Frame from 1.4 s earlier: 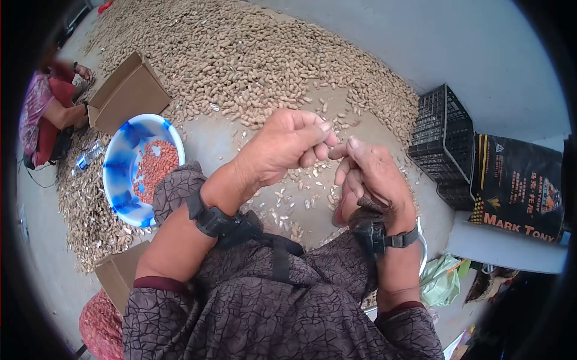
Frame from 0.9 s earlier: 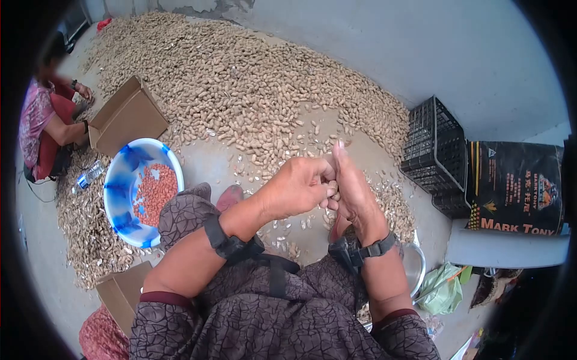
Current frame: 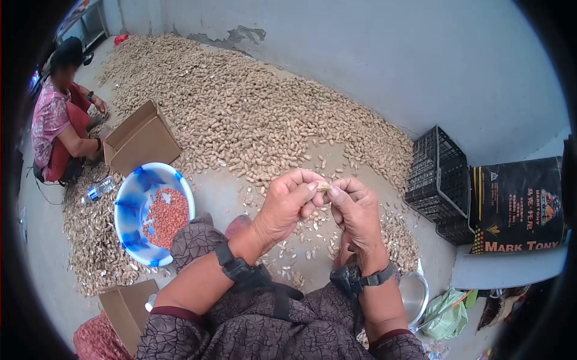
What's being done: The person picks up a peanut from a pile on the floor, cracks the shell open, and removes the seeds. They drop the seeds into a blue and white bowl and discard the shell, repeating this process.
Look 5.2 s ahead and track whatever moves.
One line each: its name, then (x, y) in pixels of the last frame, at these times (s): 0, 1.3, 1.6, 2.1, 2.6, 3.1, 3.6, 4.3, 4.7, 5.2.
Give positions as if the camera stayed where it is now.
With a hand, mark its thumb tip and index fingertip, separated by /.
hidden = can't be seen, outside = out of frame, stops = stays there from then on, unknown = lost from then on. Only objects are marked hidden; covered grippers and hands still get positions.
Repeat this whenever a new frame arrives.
peanut pod: (323, 187) (325, 191) (324, 193) (319, 199) (321, 184) (324, 183) (320, 181) (318, 178) (326, 177) (319, 178)
left hand: (315, 184)/(323, 182) (323, 203)/(337, 190) (323, 202)/(341, 191) (320, 215)/(339, 195) (319, 191)/(334, 178) (319, 185)/(331, 179) (319, 181)/(330, 177) (310, 179)/(324, 174) (321, 181)/(332, 172) (316, 175)/(329, 175)
right hand: (332, 188)/(329, 189) (323, 195)/(313, 180) (323, 199)/(308, 186) (322, 195)/(310, 187) (332, 175)/(319, 181) (330, 181)/(325, 184) (327, 180)/(326, 186) (324, 180)/(321, 183) (332, 178)/(329, 187) (330, 183)/(325, 190)

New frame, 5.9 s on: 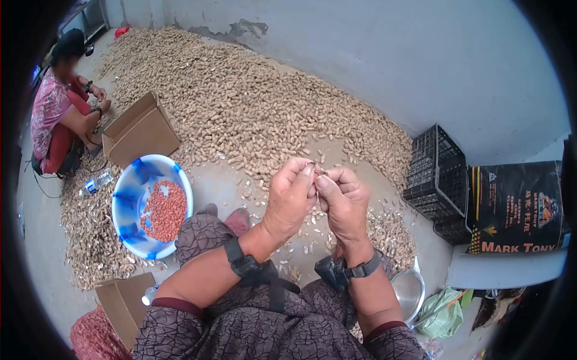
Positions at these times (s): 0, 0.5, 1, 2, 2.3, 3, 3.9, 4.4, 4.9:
peanut pod: (317, 171) (337, 182) (324, 180) (335, 180) (333, 183) (336, 184) (335, 182) (335, 183) (339, 189)
left hand: (310, 168)/(316, 167) (315, 222)/(308, 219) (315, 170)/(324, 186) (331, 183)/(335, 183) (329, 182)/(334, 186) (327, 188)/(335, 188) (329, 178)/(334, 190) (331, 185)/(338, 193) (335, 191)/(339, 201)
right hand: (323, 177)/(320, 180) (346, 177)/(340, 178) (324, 187)/(325, 183) (341, 181)/(339, 184) (337, 187)/(335, 189) (344, 182)/(341, 184) (337, 185)/(335, 181) (344, 186)/(344, 183) (337, 188)/(336, 189)

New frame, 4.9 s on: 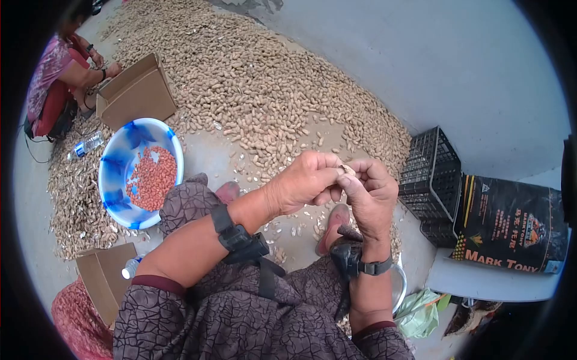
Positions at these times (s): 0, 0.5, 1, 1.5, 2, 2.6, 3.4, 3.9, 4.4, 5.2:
peanut pod: (348, 171) (346, 171) (342, 167) (336, 159) (332, 163) hidden hidden hidden hidden hidden
left hand: (343, 173)/(346, 184) (342, 178)/(342, 189) (337, 168)/(337, 181) (330, 167)/(341, 174) (324, 165)/(335, 171) (290, 159)/(293, 168) (331, 192)/(337, 184) (340, 166)/(340, 163) (340, 169)/(344, 168) (346, 179)/(361, 171)
right hand: (347, 170)/(345, 170) (355, 162)/(346, 171) (351, 162)/(341, 166) (341, 164)/(336, 160) (336, 172)/(332, 166) (327, 190)/(333, 198) (360, 164)/(329, 186) (364, 164)/(339, 174) (351, 169)/(349, 168) (349, 179)/(344, 167)

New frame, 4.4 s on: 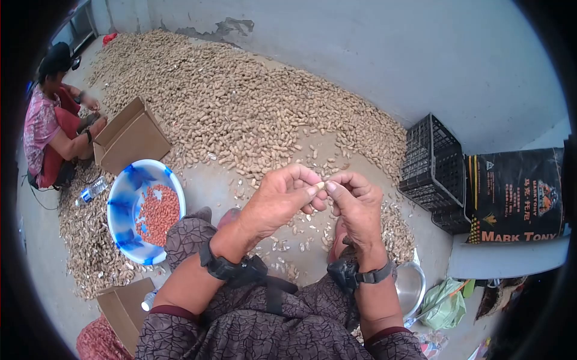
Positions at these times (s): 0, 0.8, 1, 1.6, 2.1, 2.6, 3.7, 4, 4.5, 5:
peanut pod: (322, 185) (330, 190) (330, 192) (328, 197) (312, 188) (311, 179) (323, 199) (325, 193) (317, 183) (315, 183)
left hand: (317, 186)/(323, 184) (324, 195)/(340, 184) (325, 197)/(342, 186) (330, 208)/(340, 192) (315, 184)/(330, 182) (310, 176)/(316, 171) (316, 207)/(311, 205) (318, 194)/(320, 192) (313, 179)/(325, 182) (313, 173)/(320, 182)
right hand: (331, 183)/(329, 182) (326, 194)/(322, 182) (325, 197)/(321, 186) (322, 198)/(322, 201) (308, 191)/(312, 184) (317, 188)/(317, 182) (329, 197)/(326, 210) (332, 192)/(328, 205) (318, 193)/(320, 196) (321, 193)/(319, 194)

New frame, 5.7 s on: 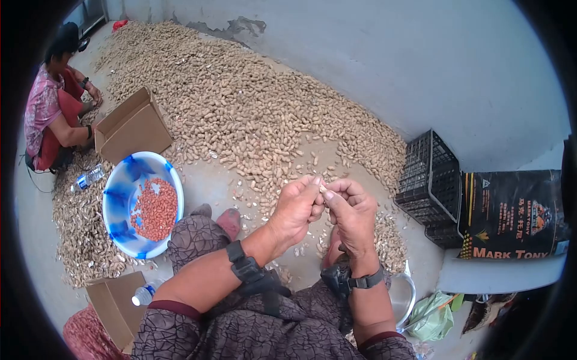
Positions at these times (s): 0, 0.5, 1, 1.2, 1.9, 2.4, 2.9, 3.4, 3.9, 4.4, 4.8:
peanut pod: (322, 188) (326, 189) (326, 194) (328, 193) (334, 196) (338, 194) (326, 198) hidden hidden hidden hidden
left hand: (319, 179)/(323, 188) (320, 177)/(327, 185) (314, 175)/(329, 192) (317, 180)/(330, 194) (328, 196)/(331, 198) (334, 196)/(335, 196) (325, 198)/(330, 196) (304, 193)/(310, 196) (333, 219)/(330, 220) (314, 183)/(320, 186) (323, 188)/(329, 189)
right hand: (329, 192)/(327, 187) (332, 193)/(330, 192) (333, 197)/(332, 195) (336, 196)/(334, 197) (340, 191)/(336, 193) (345, 189)/(338, 194) (334, 198)/(332, 198) (328, 221)/(334, 233) (338, 179)/(316, 209) (332, 195)/(327, 190) (335, 196)/(331, 191)

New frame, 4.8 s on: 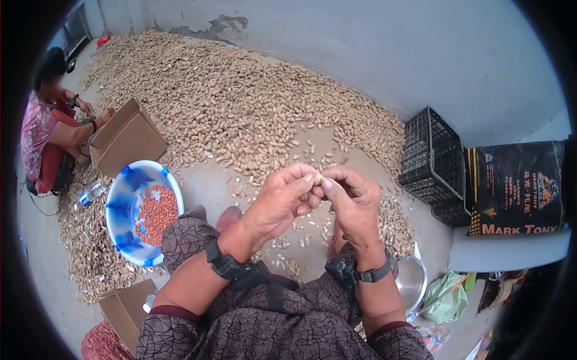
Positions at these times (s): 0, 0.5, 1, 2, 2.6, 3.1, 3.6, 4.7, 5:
peanut pod: (318, 179) (322, 178) (325, 174) (329, 189) (319, 183) (320, 171) (311, 161) (316, 191) (316, 204)
left hand: (312, 176)/(319, 177) (320, 181)/(320, 175) (319, 173)/(326, 175) (323, 206)/(334, 197) (317, 186)/(325, 193) (316, 172)/(321, 182) (308, 158)/(317, 172) (313, 189)/(319, 198) (300, 199)/(313, 201)
right hand: (326, 183)/(321, 178) (328, 184)/(325, 177) (335, 175)/(331, 169) (323, 195)/(311, 179) (312, 184)/(303, 175) (325, 169)/(318, 183) (313, 172)/(304, 166) (319, 193)/(318, 194) (322, 205)/(322, 205)

